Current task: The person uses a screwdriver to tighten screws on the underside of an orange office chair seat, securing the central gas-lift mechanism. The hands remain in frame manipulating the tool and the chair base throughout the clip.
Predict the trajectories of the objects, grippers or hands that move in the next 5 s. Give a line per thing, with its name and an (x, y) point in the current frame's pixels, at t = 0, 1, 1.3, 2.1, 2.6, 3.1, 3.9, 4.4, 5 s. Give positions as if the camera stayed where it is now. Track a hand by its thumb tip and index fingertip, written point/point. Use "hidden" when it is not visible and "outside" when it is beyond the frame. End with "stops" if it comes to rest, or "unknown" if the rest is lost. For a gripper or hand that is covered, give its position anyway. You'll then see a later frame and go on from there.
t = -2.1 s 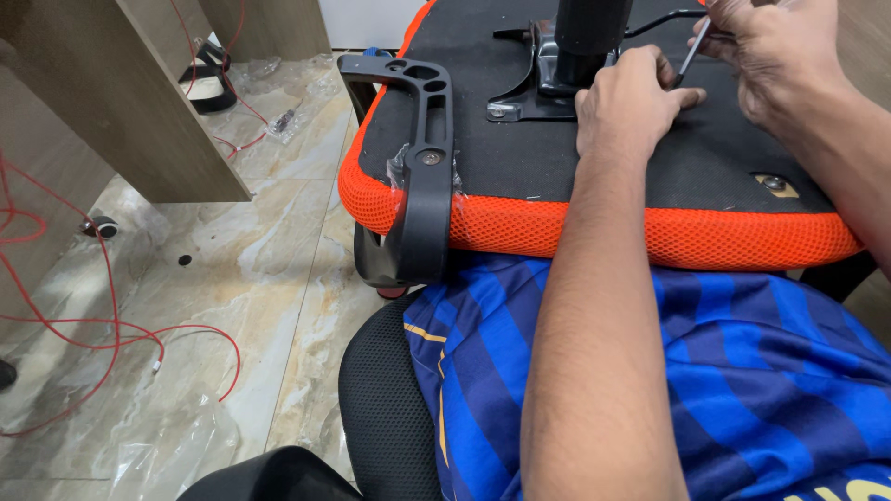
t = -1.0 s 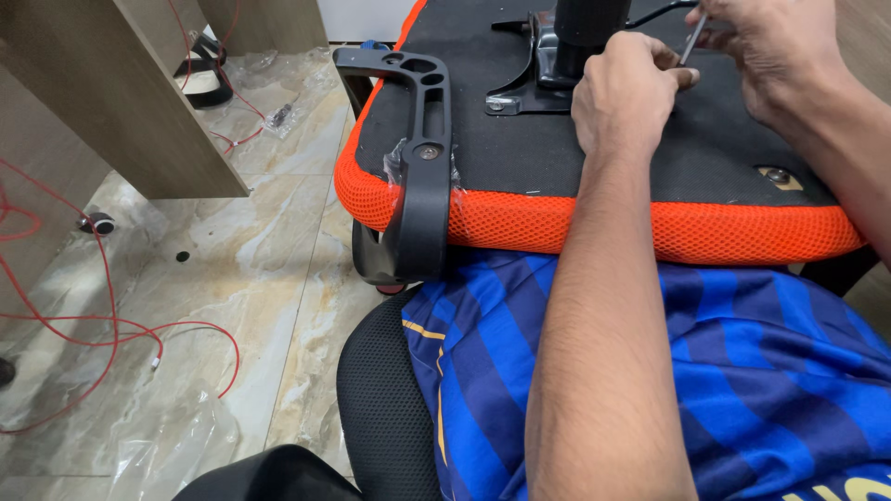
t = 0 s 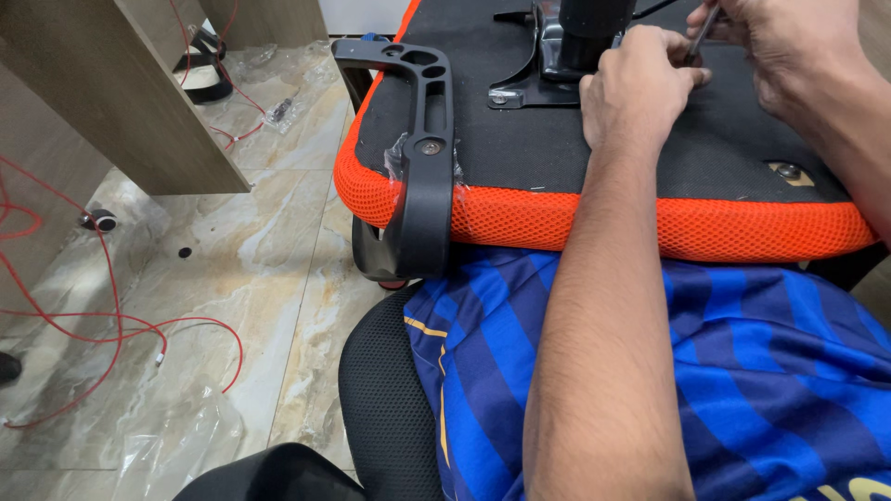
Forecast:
red and black screwdriver: (706, 26) (699, 7) (754, 17) (848, 10) (865, 11) (868, 24) (814, 133) (839, 103) (870, 65)
left hand: (704, 74)/(688, 56) (708, 27)/(677, 37) (680, 55)/(674, 31) (744, 61)/(741, 57) (741, 66)/(746, 63) (758, 76)/(766, 76) (790, 101)/(782, 98) (822, 115)/(813, 113) (843, 132)/(815, 116)
right hand: outside/(721, 0) outside/(756, 2) outside/(786, 11) outside/(850, 12) outside/(857, 19) outside/(863, 48) outside outside outside

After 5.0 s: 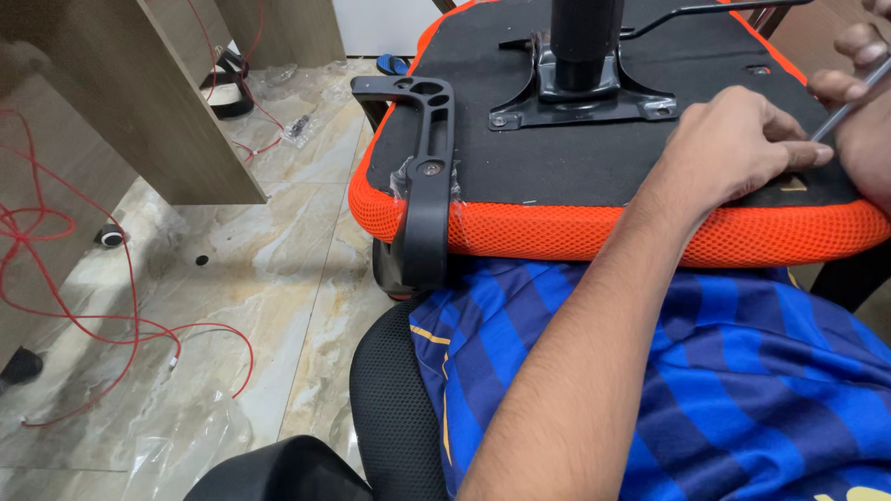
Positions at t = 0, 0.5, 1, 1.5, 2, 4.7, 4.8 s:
red and black screwdriver: (856, 95) (843, 109) (851, 104) (848, 100) (848, 84) (837, 77) (837, 76)
left hand: (828, 159)/(804, 142) (818, 190)/(777, 177) (818, 176)/(797, 174) (820, 187)/(780, 171) (820, 164)/(787, 162) (801, 174)/(766, 153) (800, 179)/(763, 147)
right hand: (886, 60)/(879, 72) (875, 65)/(861, 66) (876, 62)/(853, 56) (878, 74)/(854, 52) (888, 64)/(858, 42) (872, 70)/(844, 72) (876, 61)/(840, 66)

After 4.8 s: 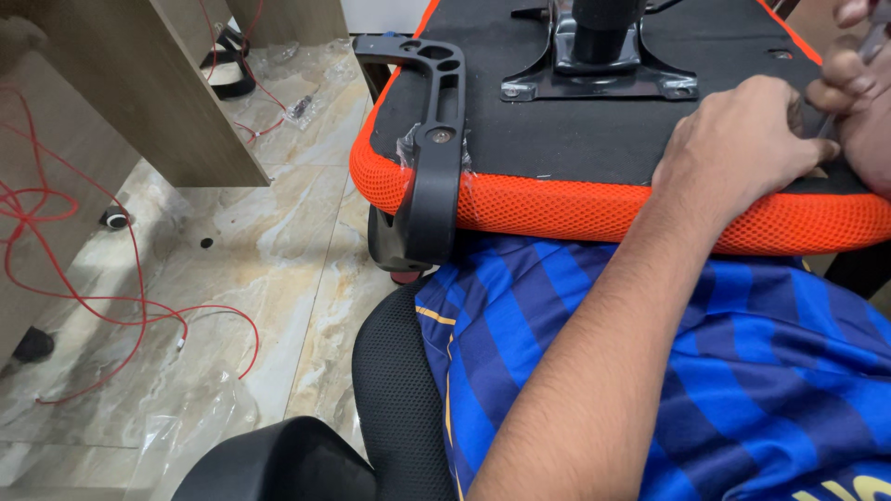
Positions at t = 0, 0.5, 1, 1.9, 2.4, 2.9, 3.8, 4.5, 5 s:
red and black screwdriver: (871, 45) (880, 19) outside (885, 13) (829, 12) (875, 21) (878, 30) outside outside
left hand: (829, 155)/(788, 122) (828, 143)/(809, 129) (836, 142)/(811, 131) (829, 150)/(802, 146) (806, 164)/(789, 149) (815, 174)/(795, 159) (822, 182)/(799, 163) (834, 178)/(805, 172) (844, 169)/(829, 155)
right hand: outside/(876, 34) outside/(865, 16) outside/(864, 24) outside/(879, 34) (812, 55)/outside (859, 62)/(883, 15) (866, 72)/(890, 30) outside outside

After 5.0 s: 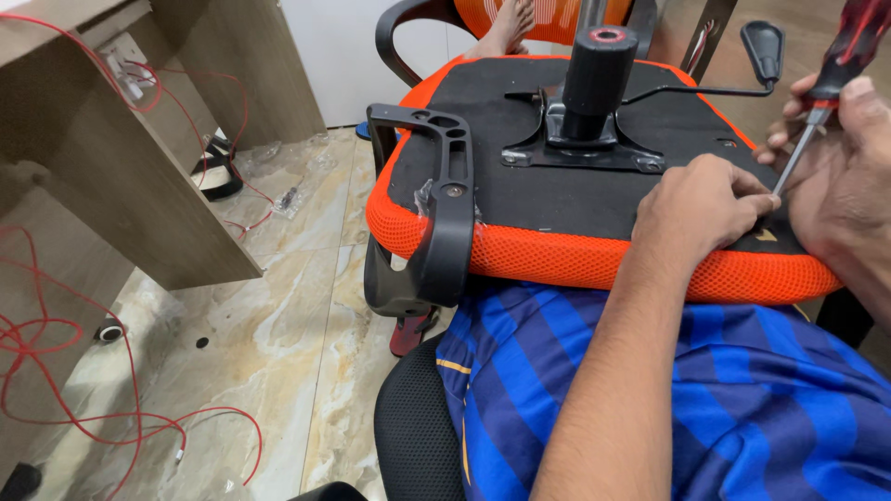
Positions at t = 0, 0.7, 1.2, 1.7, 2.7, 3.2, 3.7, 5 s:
red and black screwdriver: (823, 100) (801, 88) (818, 88) (831, 91) (809, 82) (805, 86) (830, 78) (835, 73)
left hand: (775, 203)/(761, 192) (771, 204)/(753, 199) (772, 203)/(761, 186) (779, 210)/(752, 207) (780, 219)/(736, 216) (773, 221)/(740, 211) (769, 222)/(740, 211) (761, 209)/(743, 190)
right hand: (865, 97)/(812, 106) (810, 89)/(800, 81) (825, 89)/(818, 81) (812, 95)/(847, 54) (807, 94)/(826, 54) (818, 86)/(791, 88) (802, 103)/(836, 55) (817, 89)/(823, 67)

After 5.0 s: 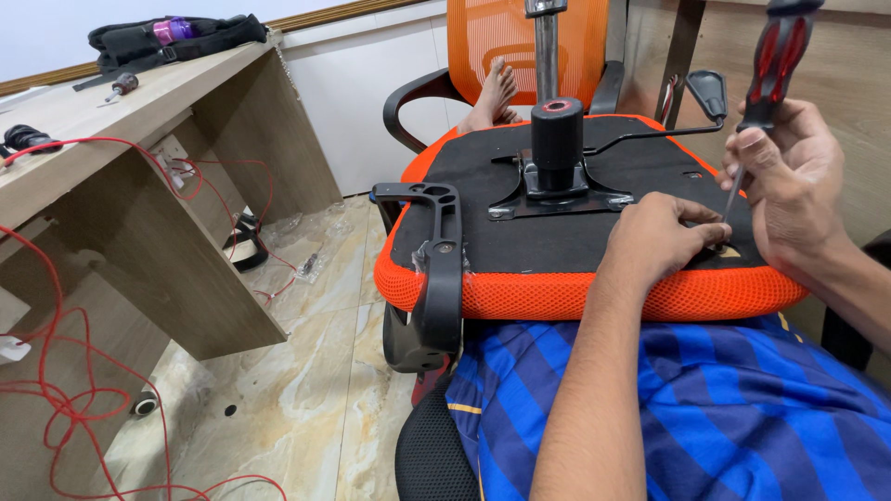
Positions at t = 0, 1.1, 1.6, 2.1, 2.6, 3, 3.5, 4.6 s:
red and black screwdriver: (757, 117) (751, 119) (729, 120) (730, 126) (750, 124) (747, 124) (750, 125) (735, 128)
left hand: (729, 233)/(713, 218) (733, 229)/(719, 219) (731, 229)/(716, 221) (744, 229)/(729, 220) (737, 231)/(724, 219) (740, 236)/(722, 221) (743, 242)/(715, 238) (747, 247)/(714, 237)
right hand: (744, 131)/(750, 112) (765, 132)/(746, 125) (715, 147)/(727, 111) (722, 154)/(732, 126) (747, 143)/(741, 123) (739, 140)/(744, 118) (734, 138)/(731, 115) (742, 138)/(731, 136)

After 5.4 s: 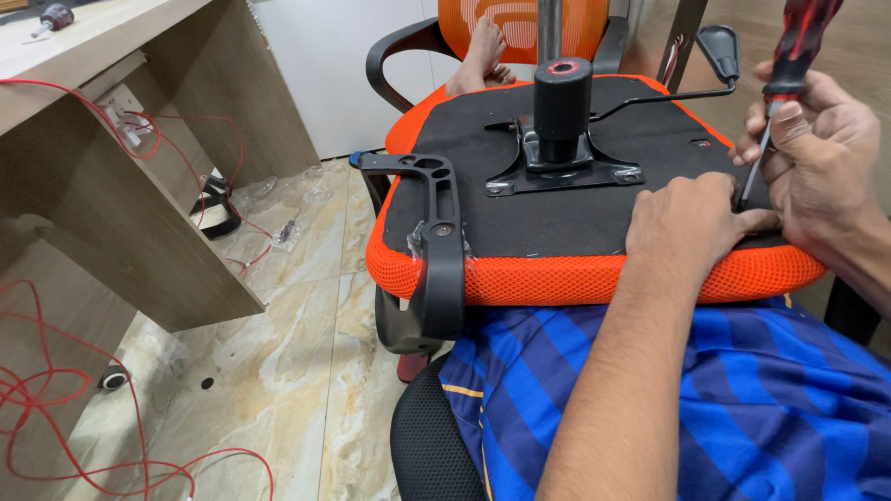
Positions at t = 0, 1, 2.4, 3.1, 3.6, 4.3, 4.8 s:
red and black screwdriver: (782, 88) (824, 75) (814, 73) (825, 74) (814, 76) (775, 77) (795, 86)
left hand: (779, 224)/(724, 207) (776, 213)/(728, 209) (770, 212)/(718, 205) (777, 209)/(736, 203) (741, 221)/(742, 209) (765, 240)/(750, 227) (781, 229)/(750, 224)
right hand: (780, 100)/(762, 83) (825, 88)/(813, 77) (816, 81)/(806, 70) (835, 76)/(829, 64) (817, 77)/(823, 49) (774, 96)/(783, 60) (797, 106)/(789, 94)

